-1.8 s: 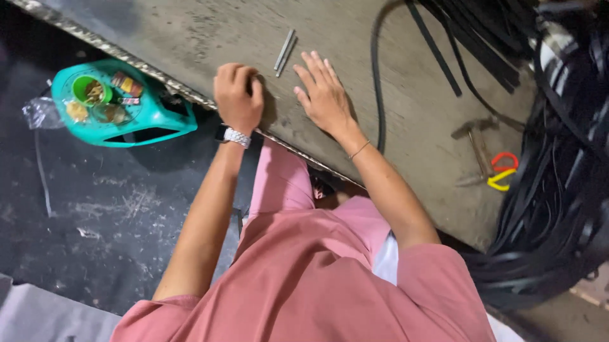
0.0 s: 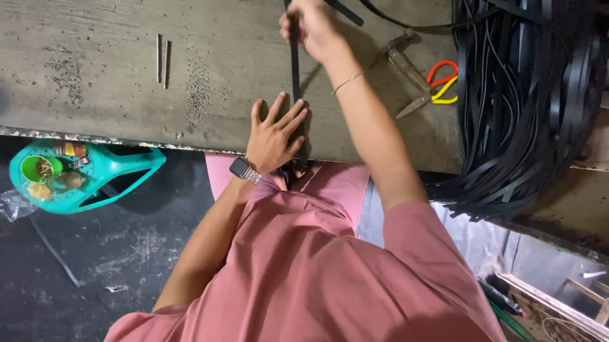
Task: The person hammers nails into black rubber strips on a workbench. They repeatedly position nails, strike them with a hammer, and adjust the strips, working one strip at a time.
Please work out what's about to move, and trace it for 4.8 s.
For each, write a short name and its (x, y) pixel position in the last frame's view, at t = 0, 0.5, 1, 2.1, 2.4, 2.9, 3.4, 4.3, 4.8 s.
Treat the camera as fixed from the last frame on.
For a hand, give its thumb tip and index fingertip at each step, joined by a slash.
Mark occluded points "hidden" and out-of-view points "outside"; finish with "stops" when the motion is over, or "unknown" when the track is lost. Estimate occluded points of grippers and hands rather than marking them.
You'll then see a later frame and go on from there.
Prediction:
black rubber strip: (295, 62) (298, 55) (305, 57) (297, 113) (295, 112) (301, 118) (326, 82) stops
shiny metal punch: (159, 58) (159, 58) (159, 58) hidden hidden (245, 90) (365, 133) (437, 196) (440, 199)
left hand: (303, 136)/(307, 107) (301, 140)/(309, 112) (303, 146)/(313, 117) (160, 63)/(154, 79) (152, 56)/(148, 76) (249, 90)/(250, 77) (360, 132)/(358, 144) (440, 193)/(436, 188) unknown

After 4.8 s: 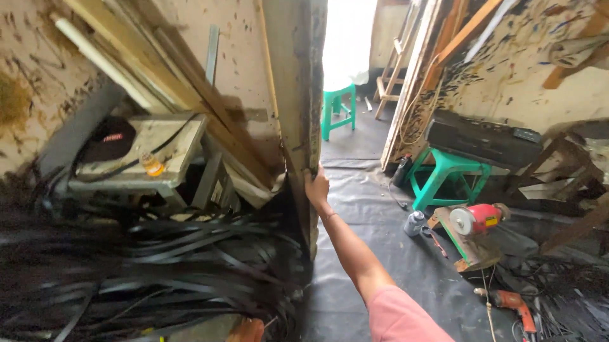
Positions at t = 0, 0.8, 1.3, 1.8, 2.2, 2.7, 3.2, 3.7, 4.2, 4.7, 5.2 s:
shiny metal punch: (265, 322) (261, 329) (257, 330) (259, 331) (259, 332) outside outside outside outside outside outside
wooden door: (300, 123) (245, 134) (243, 164) (251, 169) (252, 170) (189, 190) hidden hidden hidden hidden hidden
right hand: (308, 173)/(319, 161) (243, 186)/(245, 179) (234, 185)/(234, 178) (247, 192)/(246, 181) (248, 192)/(249, 181) (190, 310)/(182, 322) outside outside outside outside outside

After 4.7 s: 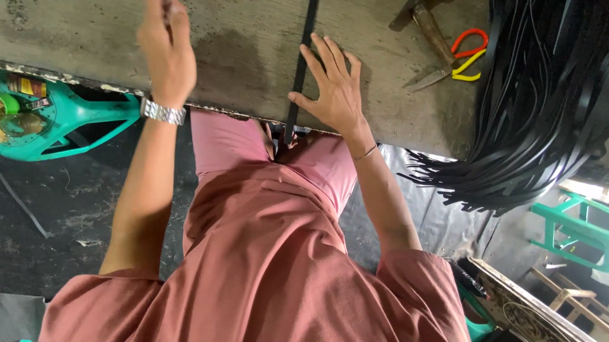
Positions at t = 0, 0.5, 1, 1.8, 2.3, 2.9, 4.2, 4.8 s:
shiny metal punch: (168, 10) (280, 51) (298, 50) (298, 49) (299, 49) (297, 56) (307, 55) (312, 62)
wooden-handled hammer: (428, 27) (428, 27) (428, 27) (428, 27) (428, 27) (428, 27) (409, 44) (484, 155)
left hand: (181, 10)/outside (289, 46)/(288, 50) (307, 49)/(305, 54) (306, 49)/(304, 53) (304, 45)/(301, 60) (302, 60)/(305, 66) (302, 58)/(305, 69) (310, 67)/(310, 73)
right hand: (287, 92)/(304, 45) (290, 96)/(306, 47) (291, 97)/(309, 37) (292, 97)/(310, 39) (292, 97)/(308, 38) (355, 79)/(362, 63) (396, 63)/(397, 70) (394, 125)/(376, 131)

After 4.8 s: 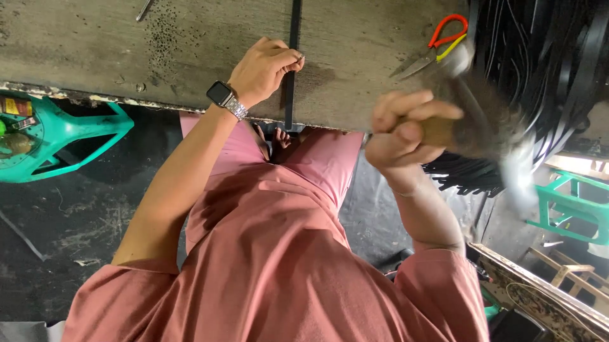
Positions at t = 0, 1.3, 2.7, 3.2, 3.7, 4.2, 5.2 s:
shiny metal punch: (299, 59) (236, 8) (214, 17) stops
darker metal punch: (145, 10) (145, 10) (282, 37) (282, 35) (289, 39) (292, 43) (296, 52)
wooden-handled hammer: (471, 131) (368, 50) (368, 50) (368, 50) (368, 50) (368, 50) (392, 57)
left hand: (298, 63)/(297, 70) outside/(232, 2) (288, 39)/(281, 30) (288, 37)/(284, 34) (295, 42)/(289, 40) (293, 49)/(293, 48) (297, 60)/(300, 57)
right hand: (383, 112)/(366, 119) (289, 82)/(294, 55) (293, 81)/(303, 53) (292, 81)/(301, 47) (293, 83)/(303, 45) (293, 81)/(303, 44) (364, 82)/(377, 83)

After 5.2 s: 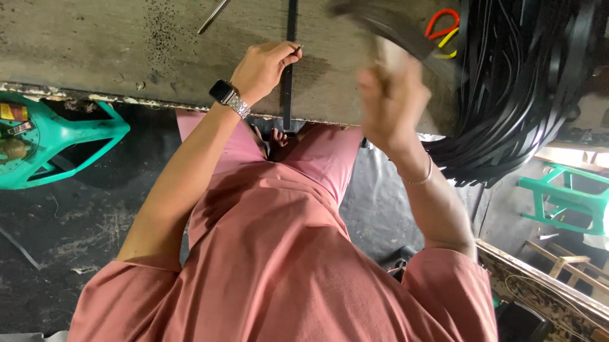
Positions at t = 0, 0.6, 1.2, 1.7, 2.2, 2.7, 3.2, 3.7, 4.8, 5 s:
black rubber strip: (289, 65) (292, 58) (292, 57) (291, 79) (292, 79) (292, 76) (291, 78) (285, 72) (291, 67) (290, 72)
darker metal punch: (297, 49) (301, 50) (267, 3) (289, 53) (290, 52) (295, 59) (300, 67) hidden (301, 65) (304, 69)
wooden-handled hammer: (392, 49) (376, 28) (362, 40) (362, 40) (362, 40) (362, 40) (354, 75) (314, 97) (364, 63) (382, 44)
left hand: (297, 58)/(300, 55) (300, 56)/(301, 55) outside/(265, 1) (293, 57)/(291, 60) (293, 59)/(292, 60) (294, 68)/(295, 67) (296, 72)/(298, 72) (295, 72)/(297, 73) (298, 73)/(297, 69) (303, 76)/(299, 67)
right hand: (364, 75)/(377, 77) (364, 42)/(380, 33) (287, 75)/(293, 55) (286, 94)/(296, 67) (285, 94)/(300, 73) (322, 64)/(341, 40) (344, 92)/(349, 82) (326, 111)/(336, 114) (356, 90)/(362, 105) (371, 60)/(385, 65)

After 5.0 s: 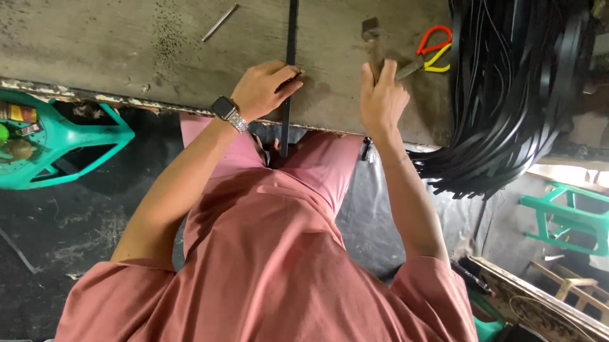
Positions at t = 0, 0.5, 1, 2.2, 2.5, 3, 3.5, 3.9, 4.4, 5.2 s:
darker metal punch: (300, 73) (281, 61) (283, 48) (291, 66) (295, 69) (290, 67) (294, 67) (265, 25) (282, 40) (282, 38)
wooden-handled hammer: (375, 52) (368, 55) (368, 55) (364, 55) (361, 77) (325, 76) (359, 38) (367, 45) stops
left hand: (300, 82)/(297, 74) (276, 47)/(280, 56) (292, 51)/(288, 57) (296, 70)/(294, 71) (294, 73)/(294, 74) (294, 70)/(293, 71) (296, 72)/(294, 70) (276, 31)/(281, 43) (288, 42)/(290, 47) (286, 42)/(290, 47)
right hand: (365, 68)/(379, 73) (287, 87)/(294, 73) (285, 94)/(295, 66) (362, 63)/(373, 65) (343, 87)/(347, 86) (325, 96)/(331, 102) (331, 64)/(338, 46) (286, 82)/(292, 66) (285, 83)/(299, 68) (291, 81)/(302, 61)

